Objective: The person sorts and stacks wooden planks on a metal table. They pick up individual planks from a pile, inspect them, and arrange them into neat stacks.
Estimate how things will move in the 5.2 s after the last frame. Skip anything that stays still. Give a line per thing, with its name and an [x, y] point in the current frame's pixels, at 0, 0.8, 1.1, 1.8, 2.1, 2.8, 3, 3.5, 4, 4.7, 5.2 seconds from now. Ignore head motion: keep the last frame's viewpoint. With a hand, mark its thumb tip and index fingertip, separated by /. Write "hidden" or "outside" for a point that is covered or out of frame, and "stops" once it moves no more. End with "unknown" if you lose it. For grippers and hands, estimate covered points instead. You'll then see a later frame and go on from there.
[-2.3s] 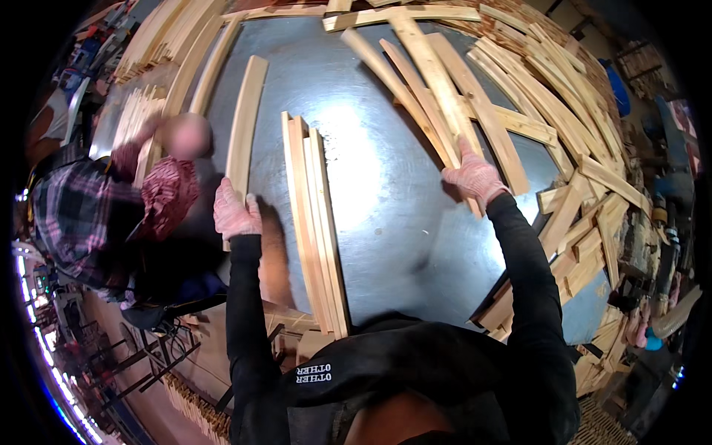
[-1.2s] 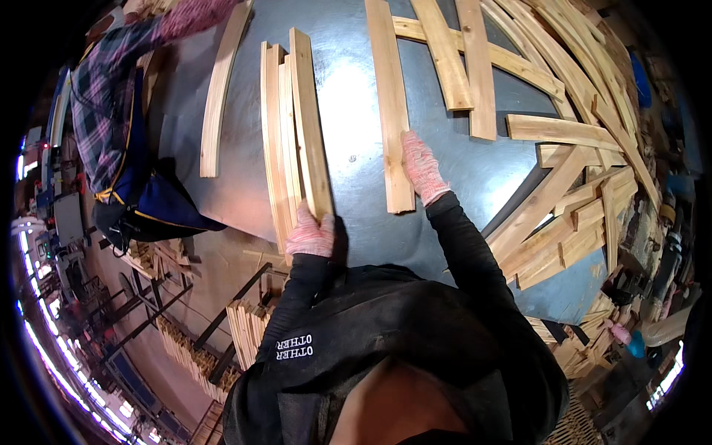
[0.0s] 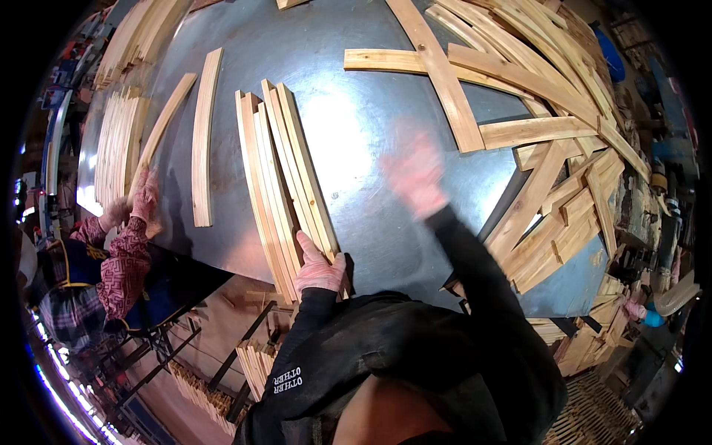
pinkish wooden plank: [436, 69] [308, 161] [305, 172] [305, 172] [305, 172] hidden hidden hidden hidden hidden hidden
yellowish knotted plank: [434, 65] [434, 65] [370, 83] [390, 128] [390, 128] [309, 124] [238, 122] [214, 166] hidden hidden hidden
reddish wooden plank: [523, 80] [423, 47] [392, 77] [419, 135] [315, 187] [309, 182] [309, 182] [309, 182] hidden hidden hidden
pale plank with dark knots: [534, 131] [534, 131] [534, 131] [534, 131] [534, 131] [463, 105] [446, 107] [328, 176] [354, 146] stops
light wooden plank: hidden hidden hidden hidden hidden [601, 148] [601, 148] [601, 148] [532, 127] [391, 146] [360, 150]
curved tan wooden plank: hidden hidden hidden hidden hidden [516, 61] [516, 61] [516, 61] [516, 61] [438, 41] [402, 89]
left hand: [342, 256]/[292, 232] [344, 260]/[295, 235] [340, 262]/[293, 239] [326, 250]/[273, 233] [313, 248]/[263, 238] [303, 182]/[291, 165] [255, 193]/[240, 181] [297, 164]/[317, 179] [238, 254]/[236, 247] [384, 202]/[374, 197] [385, 180]/[386, 171]
right hand: [381, 162]/[395, 128] [432, 79]/[442, 38] [441, 109]/[438, 76] [415, 139]/[416, 143] [333, 167]/[350, 139] [426, 119]/[471, 89] [419, 137]/[450, 116] [363, 214]/[358, 193] [494, 122]/[485, 96] [445, 88]/[472, 66] [439, 147]/[414, 145]

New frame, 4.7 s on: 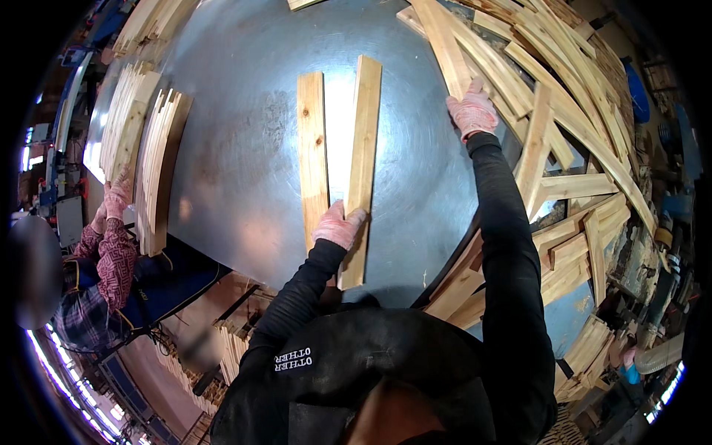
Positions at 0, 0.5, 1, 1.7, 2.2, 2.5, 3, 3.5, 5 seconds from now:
pale plank with dark knots: [313, 156] [313, 156] [313, 156] [296, 161] [314, 168] [300, 154] [288, 167] stops
light wooden plank: [363, 161] [318, 166] [318, 166] [313, 159] [323, 166] [310, 152] [296, 170] stops
curved tan wooden plank: [445, 50] [390, 99] [258, 126] [224, 143] stops
pair of pale wooden planks: [484, 72] [484, 72] [435, 40] [402, 140] [326, 176] [316, 167] [319, 157] stops
tan knotted plank: [534, 150] [534, 150] [534, 150] [534, 150] [534, 150] [429, 189] [321, 165] [318, 158] [321, 167]
yellowish wooden plank: hidden hidden hidden [526, 158] [526, 158] [526, 158] [478, 137] [329, 164] [329, 164]
light wooden plank: hidden hidden hidden hidden hidden [542, 129] [542, 129] [450, 44] [339, 159]
left hand: [362, 213]/[354, 205] [361, 193]/[366, 182] [258, 225]/[255, 218] [326, 226]/[299, 193] [339, 215]/[303, 185] [332, 223]/[289, 197] [317, 243]/[276, 208] [314, 244]/[276, 211] [336, 254]/[309, 225]
right hand: [448, 101]/[480, 80] [422, 166]/[399, 159] [449, 99]/[475, 64] [411, 145]/[405, 144] [333, 245]/[349, 217] [408, 203]/[452, 178] [463, 150]/[466, 114] [479, 78]/[473, 49] [485, 108]/[514, 80]

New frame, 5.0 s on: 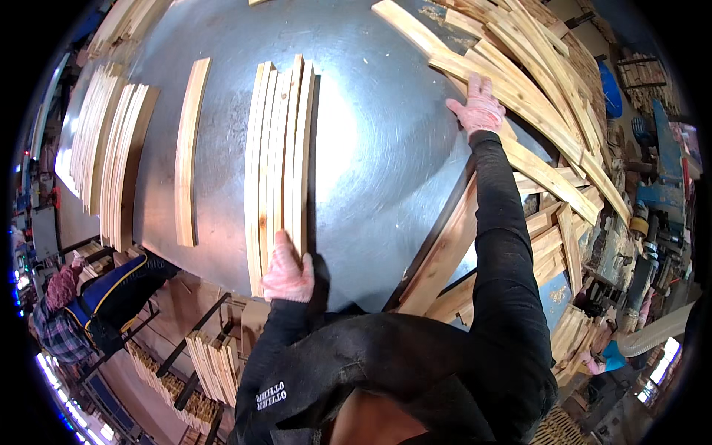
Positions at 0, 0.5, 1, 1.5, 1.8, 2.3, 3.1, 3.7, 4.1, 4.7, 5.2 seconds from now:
curved tan wooden plank: [187, 150] [187, 150] [187, 150] [187, 150] [187, 150] [187, 150] [187, 150] [189, 141] [189, 145] [152, 177] [144, 161]
curved light wooden plank: [428, 44] [411, 71] [397, 75] [351, 101] [352, 131] [321, 143] [301, 187] stops
yellowish knotted plank: [506, 100] [506, 100] [506, 100] [387, 20] [437, 81] [333, 142] [313, 180] stops
curved brownish plank: hidden hidden hidden hidden hidden [537, 107] [537, 107] [431, 9] [273, 92] [242, 160] [188, 154]
left hand: [303, 259]/[274, 231] [312, 250]/[283, 223] [384, 176]/[380, 166] [313, 144]/[372, 147] [346, 212]/[344, 203] [350, 242]/[319, 227] [265, 228]/[233, 218] [204, 218]/[178, 216] [187, 225]/[178, 221] [176, 237]/[151, 218] [151, 220]/[144, 214]
right hand: [452, 105]/[482, 76] [440, 119]/[455, 76] [407, 111]/[414, 87] [456, 63]/[460, 46] [439, 112]/[426, 113] [334, 214]/[349, 174] [452, 63]/[453, 51] [479, 69]/[480, 56] [340, 30]/[287, 29] [213, 131]/[191, 145] [381, 95]/[387, 59]

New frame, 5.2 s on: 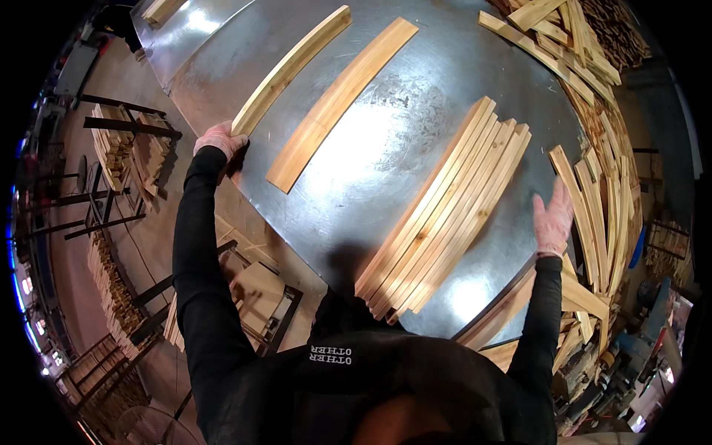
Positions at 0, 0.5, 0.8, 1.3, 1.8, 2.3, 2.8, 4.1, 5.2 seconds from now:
curved tan wooden plank: [287, 67] [263, 78] stops
curved brownish plank: [337, 100] [343, 100] [344, 147] [473, 215] [445, 191] [433, 212] [433, 212] hidden hidden
tan wooden plank: [581, 296] [581, 296] [568, 277] [564, 266] [542, 306] [460, 236] [448, 219] hidden hidden
wide pale wooden plank: hidden hidden hidden [565, 290] [565, 290] [565, 290] [565, 290] [528, 206] outside
curved reddish plank: hidden hidden hidden hidden hidden hidden hidden [569, 239] [512, 78]
left hand: [245, 134]/[237, 120] [325, 144]/[324, 129] [326, 191]/[334, 186] [435, 291]/[450, 270] [417, 284]/[425, 270] [350, 210]/[341, 198] [330, 211]/[323, 205] [456, 301]/[456, 265] outside
right hand: [541, 198]/[562, 179] [520, 240]/[540, 232] [497, 263]/[513, 248] [498, 282]/[534, 281] [506, 309]/[513, 288] [409, 284]/[416, 275] [436, 291]/[472, 277] [494, 228]/[509, 206] [515, 141]/[536, 123]

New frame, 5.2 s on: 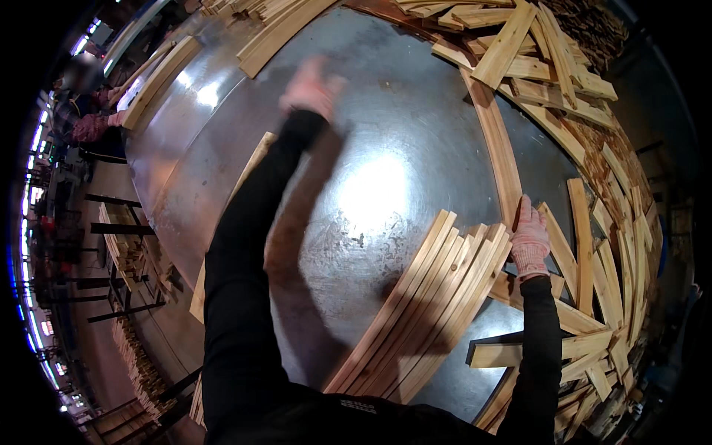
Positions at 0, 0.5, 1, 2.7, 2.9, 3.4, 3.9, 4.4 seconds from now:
curved reddish plank: [495, 145] [519, 262] [456, 331] [411, 329] [411, 329] [411, 329] hidden hidden
reddish brown plank: [519, 419] [519, 419] [519, 419] [519, 419] [519, 419] [519, 419] [481, 402] [447, 346]
pale yellow plank: hidden [534, 351] [534, 351] [457, 337] [454, 344] [429, 334] [414, 318] [418, 326]
pale knotted plank: hidden [546, 303] [546, 303] [496, 331] [480, 344] [457, 338] [430, 325] [426, 328]
light wooden plank: [557, 246] [557, 246] [557, 246] [557, 246] [557, 246] [522, 317] [439, 321] [433, 329]
left hand: [342, 88]/[319, 75] [427, 350]/[420, 341] [451, 357]/[429, 320] [456, 383]/[461, 368] [462, 387]/[461, 371] [440, 388]/[436, 371] [421, 377]/[407, 360] [421, 402]/[410, 382]
right hand: [506, 227]/[528, 197] [532, 316]/[516, 296] [433, 399]/[458, 368] [498, 356]/[501, 337] [488, 365]/[516, 341] [508, 386]/[517, 373] [452, 407]/[483, 382] [454, 334]/[474, 315]

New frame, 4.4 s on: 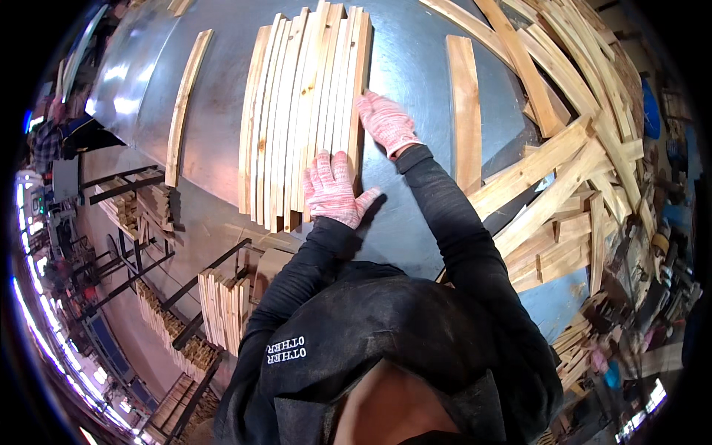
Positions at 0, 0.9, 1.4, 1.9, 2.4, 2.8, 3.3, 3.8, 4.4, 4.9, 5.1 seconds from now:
pinkish tan plank: [465, 117] [423, 114] [361, 89] [361, 86] [361, 86] [361, 86] hidden hidden hidden hidden hidden
orange-toned wooden plank: [523, 65] [523, 65] [497, 57] [400, 85] [369, 91] [374, 85] hidden hidden hidden hidden hidden
curved pale wooden plank: [473, 28] [473, 28] [473, 28] [473, 28] [536, 34] [391, 99] hidden hidden hidden hidden hidden
bundle of stacked wooden planks: [303, 113] [303, 113] [303, 113] [303, 113] [303, 113] [303, 113] [330, 114] [316, 78] [300, 67] [310, 117] [290, 122]
left hand: [364, 186]/[334, 153] [414, 182]/[417, 170] [356, 177]/[342, 144] [420, 138]/[419, 134] [367, 175]/[350, 145] [366, 166]/[339, 134] [269, 81]/[268, 91] [268, 42]/[267, 34] [232, 60]/[242, 52] [258, 123]/[246, 110] [240, 142]/[232, 127]
right hand: [368, 102]/[390, 89] [468, 77]/[490, 62] [513, 76]/[517, 74] [497, 72]/[523, 53] [556, 16]/[526, 12] [392, 107]/[401, 114] [386, 53]/[414, 48] [373, 16]/[389, 10] [375, 21]/[351, 23] [347, 114]/[376, 92] [330, 133]/[354, 101]

